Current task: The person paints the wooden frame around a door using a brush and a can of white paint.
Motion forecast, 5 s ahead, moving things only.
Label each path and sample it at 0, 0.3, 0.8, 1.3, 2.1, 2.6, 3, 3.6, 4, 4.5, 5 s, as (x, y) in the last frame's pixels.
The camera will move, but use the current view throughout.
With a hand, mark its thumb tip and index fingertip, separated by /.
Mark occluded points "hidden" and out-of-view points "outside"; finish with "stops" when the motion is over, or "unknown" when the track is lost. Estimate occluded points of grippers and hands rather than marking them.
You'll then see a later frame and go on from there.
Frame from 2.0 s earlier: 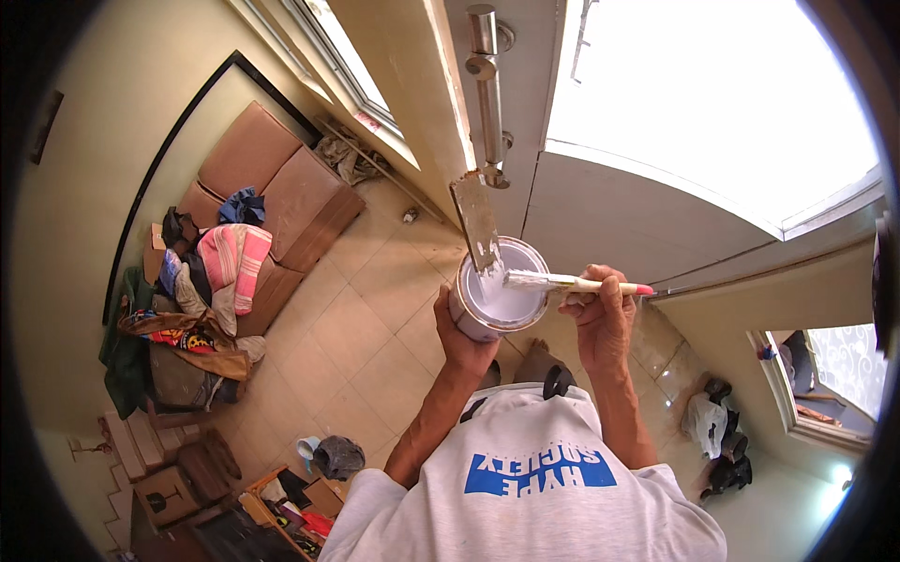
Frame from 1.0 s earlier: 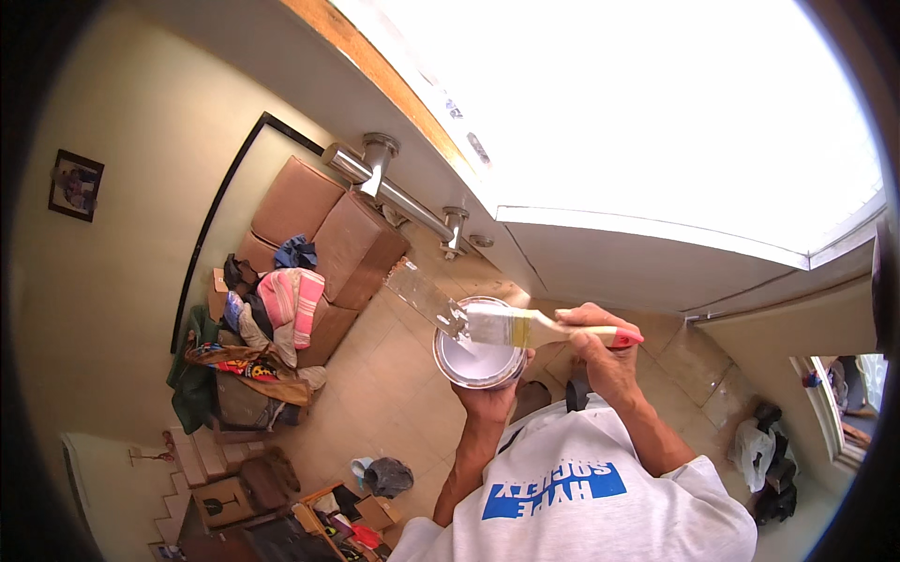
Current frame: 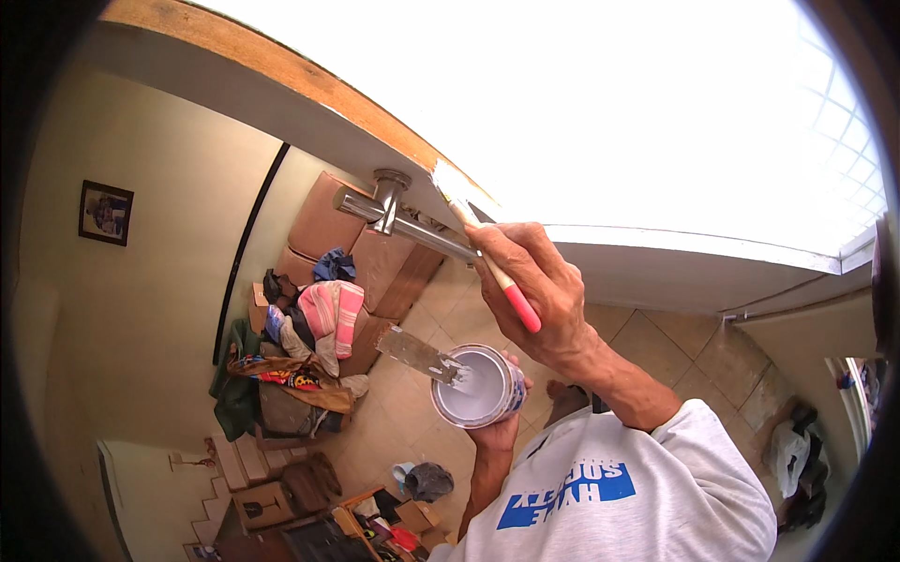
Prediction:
paintbrush with red-tipped wooden handle: (482, 244) (509, 255) (480, 227) (505, 246) (495, 225) (515, 221) (525, 225) (542, 241) (549, 251) (551, 258) (563, 291)
right hand: (486, 268)/(476, 228) (512, 279)/(505, 242) (481, 246)/(464, 208) (510, 273)/(493, 230) (501, 247)/(492, 214) (520, 244)/(511, 207) (530, 246)/(521, 213) (544, 257)/(537, 230) (550, 264)/(542, 241) (552, 271)/(547, 250) (566, 313)/(561, 285)

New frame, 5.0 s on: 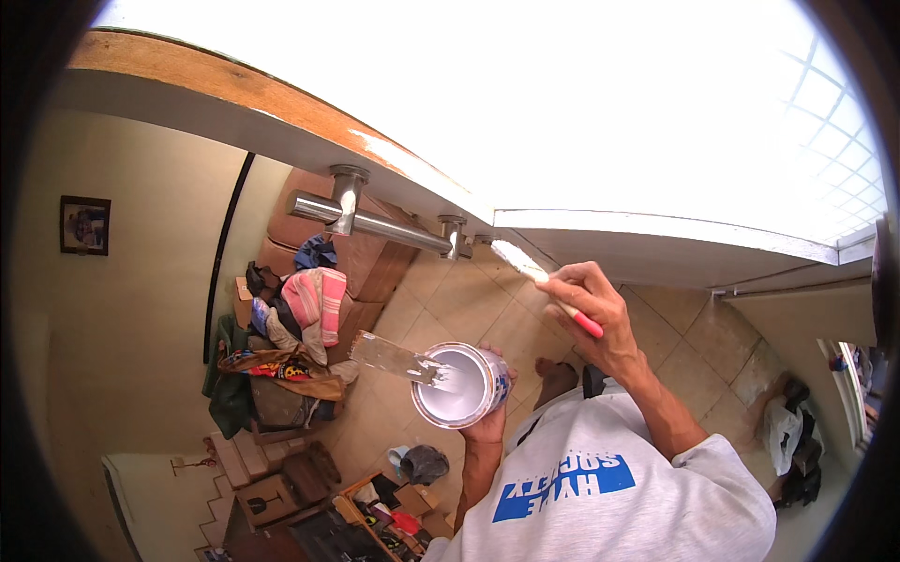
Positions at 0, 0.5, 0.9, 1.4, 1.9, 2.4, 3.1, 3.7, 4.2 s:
paintbrush with red-tipped wooden handle: (544, 284) (537, 272) (513, 251) (517, 251) (516, 247) (532, 237) (528, 236) (484, 230) (508, 238)
right hand: (549, 307)/(542, 279) (544, 320)/(531, 287) (526, 296)/(515, 258) (531, 291)/(518, 255) (522, 289)/(515, 249) (544, 269)/(529, 234) (538, 276)/(521, 239) (493, 285)/(476, 231) (519, 286)/(505, 238)

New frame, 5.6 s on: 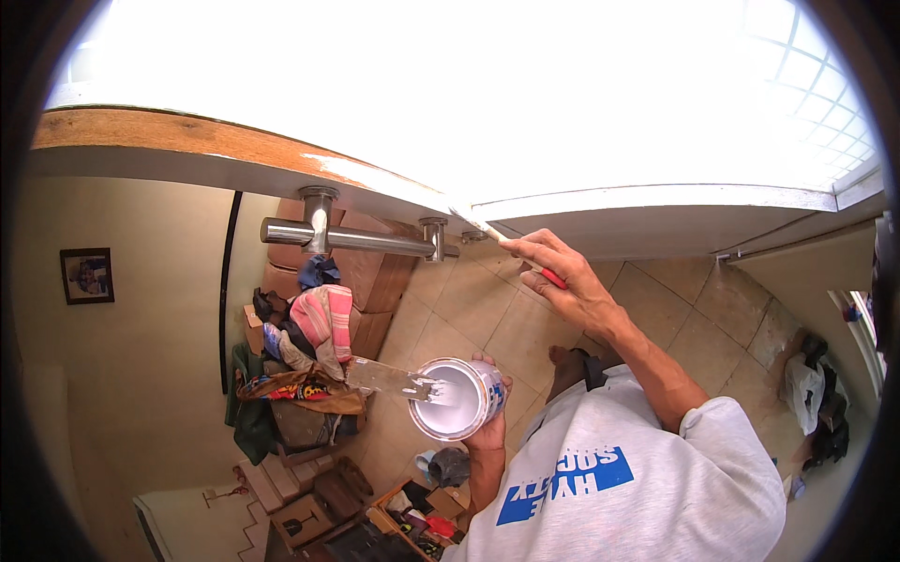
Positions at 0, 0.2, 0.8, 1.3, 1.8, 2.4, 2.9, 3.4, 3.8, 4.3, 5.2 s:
open can of white paint with stir stick: (454, 399) (454, 399) (458, 399) (466, 392) (470, 389) stops
paintbrush with red-tipped wooden handle: (505, 244) (507, 246) (498, 240) (490, 239) (480, 225) (452, 200) (494, 228) (457, 204) (426, 185) (408, 197) (438, 223)
left hand: (433, 397)/(451, 362) (435, 396)/(451, 362) (437, 397)/(454, 363) (438, 399)/(457, 364) (439, 399)/(461, 363) stops
right hand: (525, 280)/(504, 246) (526, 279)/(506, 245) (512, 252)/(497, 232) (507, 256)/(484, 230) (499, 244)/(470, 217) (490, 228)/(450, 198) (520, 249)/(488, 222) (485, 226)/(448, 199) (469, 220)/(422, 184) (448, 221)/(391, 196) (485, 268)/(437, 239)

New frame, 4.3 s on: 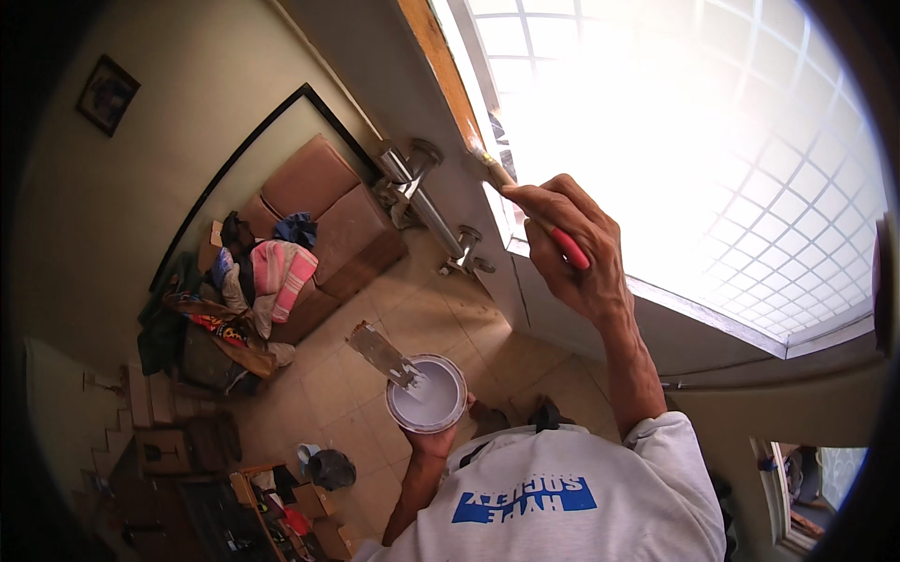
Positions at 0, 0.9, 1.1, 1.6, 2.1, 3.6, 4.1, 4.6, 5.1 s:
open can of white paint with stir stick: (426, 393) (427, 392) (430, 393) (480, 368) (484, 371) (434, 377) (430, 382) stops
paintbrush with red-tipped wooden handle: (522, 202) (512, 235) (532, 277) (475, 379) (464, 373) (563, 155) (534, 196) (516, 150) (507, 168)
left hand: (392, 392)/(428, 367) (393, 392)/(431, 368) (397, 394)/(433, 370) (428, 372)/(458, 347) (429, 373)/(463, 346) (401, 377)/(442, 352) (399, 386)/(437, 359) stops
right hand: (535, 236)/(515, 194) (522, 289)/(512, 245) (544, 305)/(541, 279) (483, 390)/(472, 373) (467, 390)/(463, 375) (574, 191)/(575, 153) (542, 213)/(536, 182) (521, 186)/(517, 145) (519, 215)/(516, 172)

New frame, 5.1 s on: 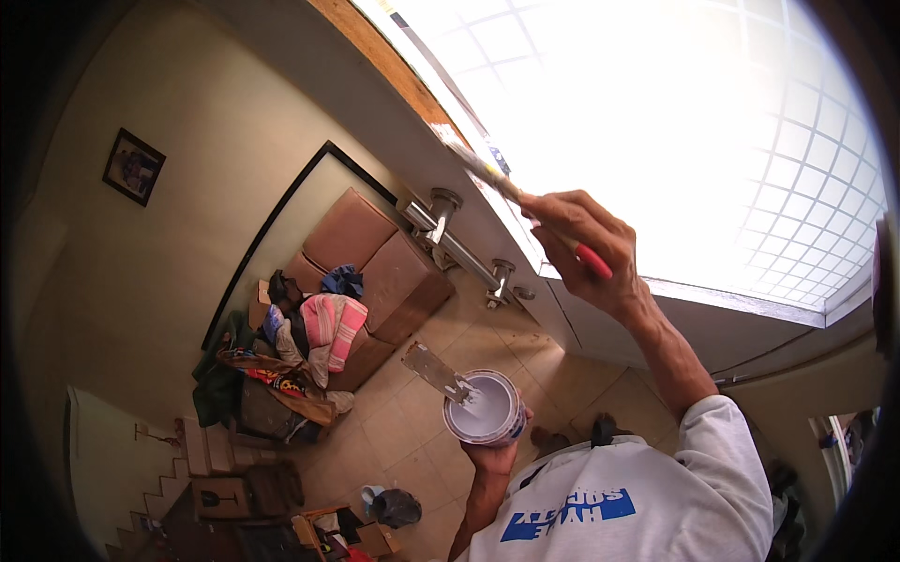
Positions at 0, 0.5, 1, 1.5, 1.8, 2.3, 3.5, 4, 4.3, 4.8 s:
open can of white paint with stir stick: (484, 409) (484, 408) (481, 411) (478, 415) (477, 417) (468, 427) stops
paintbrush with red-tipped wooden handle: (520, 201) (526, 214) (482, 168) (497, 199) (509, 204) (460, 183) (502, 202) (510, 203) (516, 211) (528, 222)
left hand: (455, 413)/(485, 386) (455, 413)/(485, 386) (453, 414)/(484, 388) (452, 415)/(482, 390) (450, 416)/(480, 391) (444, 421)/(473, 396) (453, 424)/(478, 401) (454, 428)/(475, 406) (456, 427)/(476, 405) (459, 422)/(479, 396)
right hand: (539, 240)/(527, 203) (540, 249)/(527, 211) (490, 221)/(478, 160) (505, 237)/(494, 188) (514, 237)/(507, 186) (466, 223)/(474, 178) (516, 234)/(504, 174) (518, 240)/(518, 183) (523, 243)/(520, 189) (532, 254)/(529, 199)

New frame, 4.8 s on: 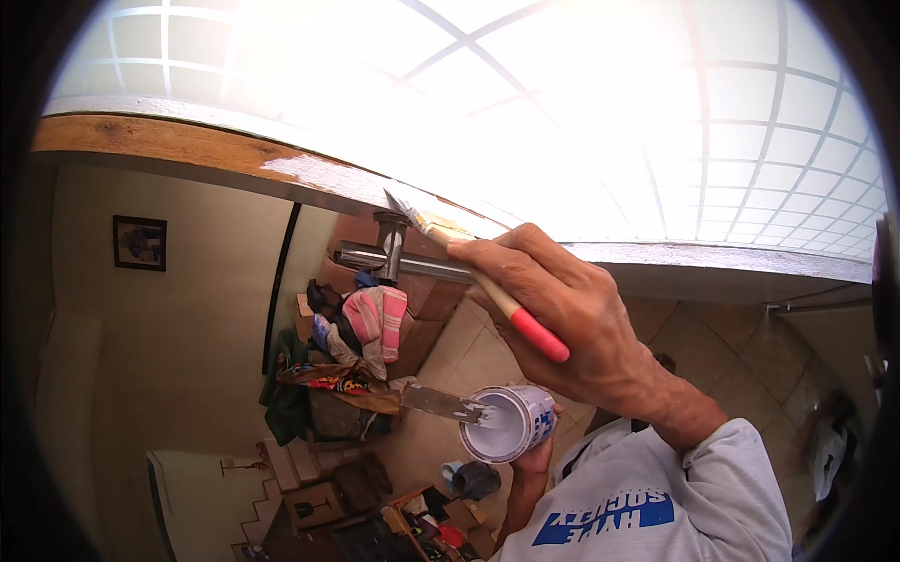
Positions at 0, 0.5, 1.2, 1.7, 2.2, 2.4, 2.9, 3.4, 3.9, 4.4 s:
open can of white paint with stir stick: (503, 424) (504, 424) (505, 424) (505, 423) (507, 423) (506, 423) (510, 421) (518, 411) (559, 398) (554, 438)
paintbrush with red-tipped wooden handle: (468, 267) (492, 267) (526, 271) (455, 269) (529, 270) (500, 270) (557, 273) (513, 269) (567, 396) (487, 496)
left hand: (492, 419)/(509, 389) (489, 418)/(507, 386) (491, 416)/(511, 383) (490, 419)/(509, 387) (491, 416)/(510, 384) (489, 418)/(510, 385) (492, 414)/(512, 384) (492, 414)/(514, 384) (523, 407)/(538, 385) (505, 444)/(533, 414)
right hand: (487, 298)/(458, 243) (511, 300)/(484, 251) (537, 302)/(518, 259) (476, 296)/(443, 244) (538, 296)/(523, 258) (506, 286)/(479, 248) (565, 295)/(554, 263) (540, 313)/(529, 273) (592, 413)/(597, 378) (484, 509)/(487, 493)

